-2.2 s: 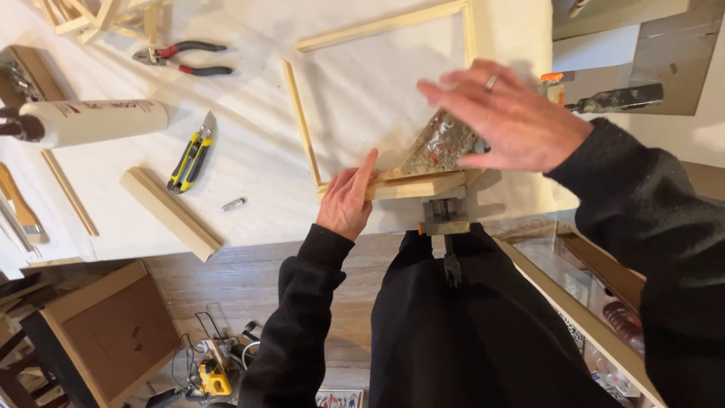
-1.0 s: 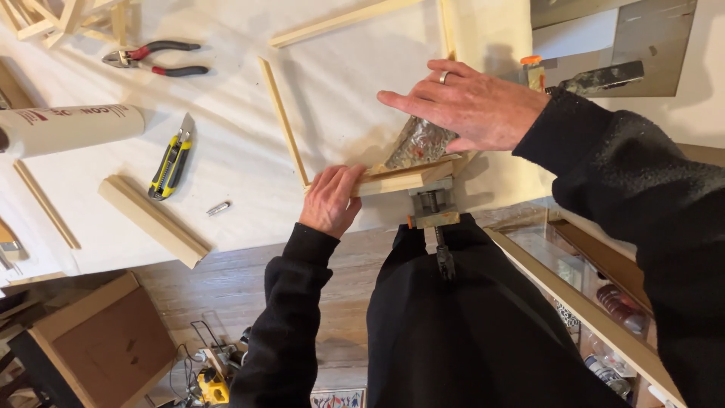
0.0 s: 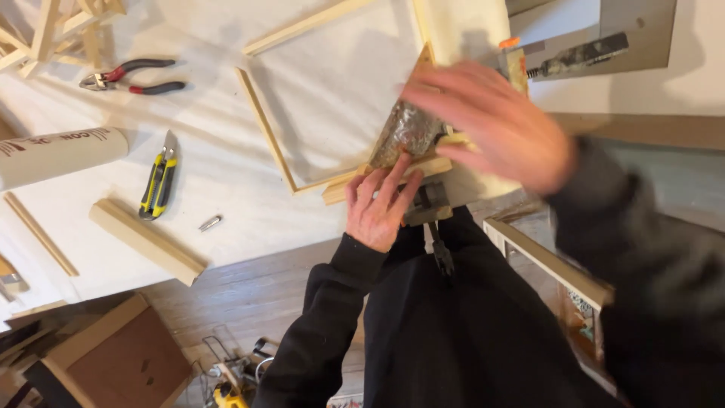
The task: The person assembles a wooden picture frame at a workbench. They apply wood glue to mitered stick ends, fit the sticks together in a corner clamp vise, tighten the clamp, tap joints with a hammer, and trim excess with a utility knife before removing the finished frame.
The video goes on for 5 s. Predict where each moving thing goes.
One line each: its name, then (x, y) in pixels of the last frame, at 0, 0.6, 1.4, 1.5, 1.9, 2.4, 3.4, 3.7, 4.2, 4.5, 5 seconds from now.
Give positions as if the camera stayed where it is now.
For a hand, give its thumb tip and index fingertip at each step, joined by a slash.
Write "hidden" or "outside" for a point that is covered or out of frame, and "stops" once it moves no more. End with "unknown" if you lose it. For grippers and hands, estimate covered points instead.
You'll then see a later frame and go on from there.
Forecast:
light wooden picture frame: (342, 93) (331, 96) (343, 80) (343, 78) (340, 94) (351, 119) (348, 94) (350, 94) stops
thick mitered wooden spacer block: (387, 179) (395, 172) (399, 169) (399, 167) (400, 177) (411, 193) (397, 178) (401, 177) (403, 178) (397, 176) (400, 182)
black clamp screw handle: (443, 257) (442, 263) (452, 290) (448, 285) (447, 281) (461, 281) hidden hidden hidden hidden hidden
left hand: (399, 191)/(419, 168) (416, 184)/(414, 174) (416, 179)/(418, 169) (417, 181)/(419, 171) (424, 187)/(419, 178) (437, 201)/(432, 187) (444, 172)/(451, 134) (454, 169)/(453, 130) (455, 165)/(455, 132) (449, 164)/(453, 131) (455, 169)/(452, 135)
right hand: (451, 153)/(423, 100) (446, 267)/(446, 254) (459, 279)/(452, 272) (455, 274)/(436, 275) (458, 276)/(442, 271) (479, 270)/(457, 272) outside outside (442, 1)/outside (569, 96)/(566, 47) (591, 78)/(584, 51)

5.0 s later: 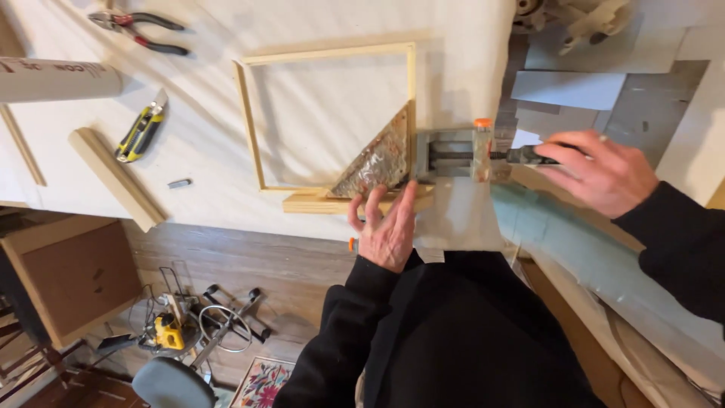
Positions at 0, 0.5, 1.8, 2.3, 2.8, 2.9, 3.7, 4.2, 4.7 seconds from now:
light wooden picture frame: (328, 120) (324, 119) (327, 120) (312, 120) (299, 130) (299, 132) (313, 126) (320, 123) (318, 122)
thick mitered wooden spacer block: (353, 204) (354, 204) (353, 202) (343, 205) (334, 212) (335, 212) (339, 209) (332, 212) (330, 209)
black clamp screw handle: (551, 154) (550, 152) (534, 150) (530, 149) (530, 149) (530, 149) (530, 149) hidden hidden
left hand: (406, 206)/(408, 178) (408, 207)/(409, 179) (405, 207)/(408, 180) (399, 212)/(408, 182) (390, 220)/(396, 188) (385, 221)/(391, 189) (281, 193)/(292, 175) (282, 194)/(299, 185) (286, 193)/(301, 184)
right hand: (543, 164)/(544, 139) (540, 156)/(535, 138) (512, 164)/(527, 144) (409, 290)/(390, 285) (366, 288)/(379, 288) (363, 294)/(382, 293) (336, 236)/(387, 214) (337, 234)/(372, 218) (336, 235)/(369, 215)

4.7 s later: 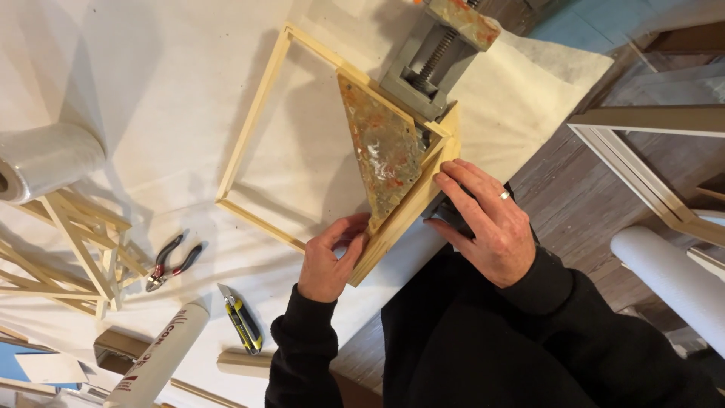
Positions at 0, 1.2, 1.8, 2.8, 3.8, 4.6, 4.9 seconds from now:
light wooden picture frame: (323, 156) (318, 138) (319, 133) (333, 139) (327, 144) (315, 147) (313, 149)
black clamp screw handle: hidden hidden hidden (531, 220) hidden (527, 237) (528, 249)
right hand: (435, 224)/(439, 175) (449, 181)/(472, 126) (443, 174)/(461, 127) (517, 128)/(519, 126) (511, 211)/(525, 174) (521, 239)/(522, 212) (539, 235)/(516, 236)

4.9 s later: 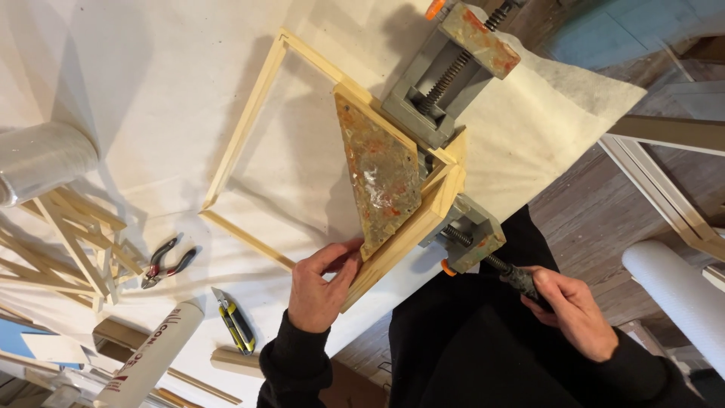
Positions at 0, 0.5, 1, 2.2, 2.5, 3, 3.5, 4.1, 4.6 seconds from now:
light wooden picture frame: (314, 170) (318, 179) (352, 173) stops
black clamp screw handle: (529, 286) (527, 293) (547, 277) stops
small metal strip of brad nails: hidden hidden (284, 338) (310, 305) (361, 380) outside outside (344, 307) (318, 316)
left hand: (357, 256)/(361, 238) (355, 261)/(359, 242) (497, 290)/(488, 283) (318, 299)/(305, 291) (371, 351)/(366, 343) outside outside (353, 286)/(342, 280) (501, 356)/(477, 344)
right hand: (543, 274)/(517, 270) (539, 265)/(502, 291) outside (713, 45)/(705, 39) (501, 384)/(463, 366) outside outside (463, 335)/(458, 335) (552, 306)/(539, 297)

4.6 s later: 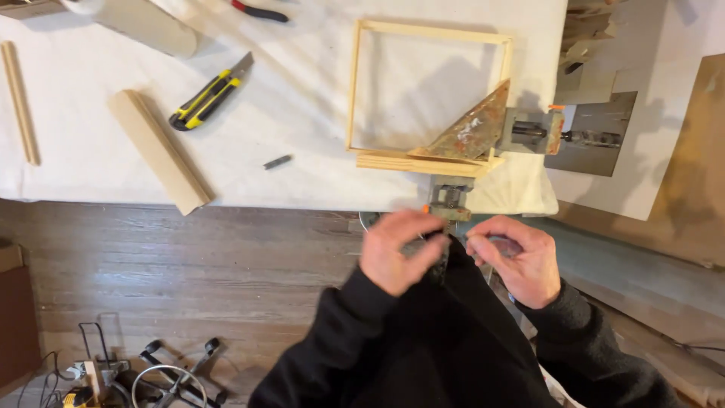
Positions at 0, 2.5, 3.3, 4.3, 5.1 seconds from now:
wooden-handled hammer: hidden (675, 87) (547, 209) (537, 209) (557, 211)
left hand: (442, 242)/(436, 224) (495, 164)/(497, 161) (488, 169)/(488, 164) (485, 170)/(485, 165) (469, 176)/(468, 145)
right hand: (477, 243)/(472, 236) (672, 123)/(657, 111) (572, 255)/(575, 224) (566, 255)/(567, 224) (577, 263)/(580, 233)

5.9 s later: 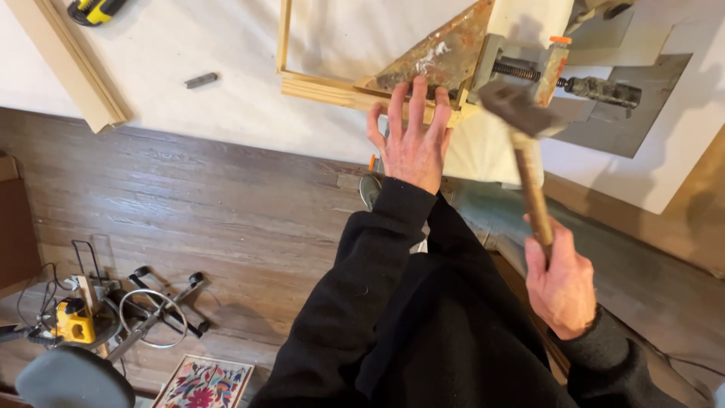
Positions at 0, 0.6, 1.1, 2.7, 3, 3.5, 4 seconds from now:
black clamp screw handle: hidden hidden hidden (390, 219) (391, 220) (400, 233) (402, 245)
black clamp screw handle: (606, 92) (606, 92) (606, 92) (606, 92) (602, 106) (607, 82) (629, 85)
wooden-handled hammer: (530, 176) (564, 178) (527, 178) hidden hidden hidden hidden
left hand: (447, 128)/(442, 93) (438, 125)/(442, 100) (435, 122)/(446, 98) (407, 209)/(388, 210) (401, 204)/(390, 224) (418, 229)/(410, 239) (391, 231)/(410, 237)
right hand: (529, 239)/(539, 213) (540, 251)/(547, 227) (532, 238)/(539, 217) unknown

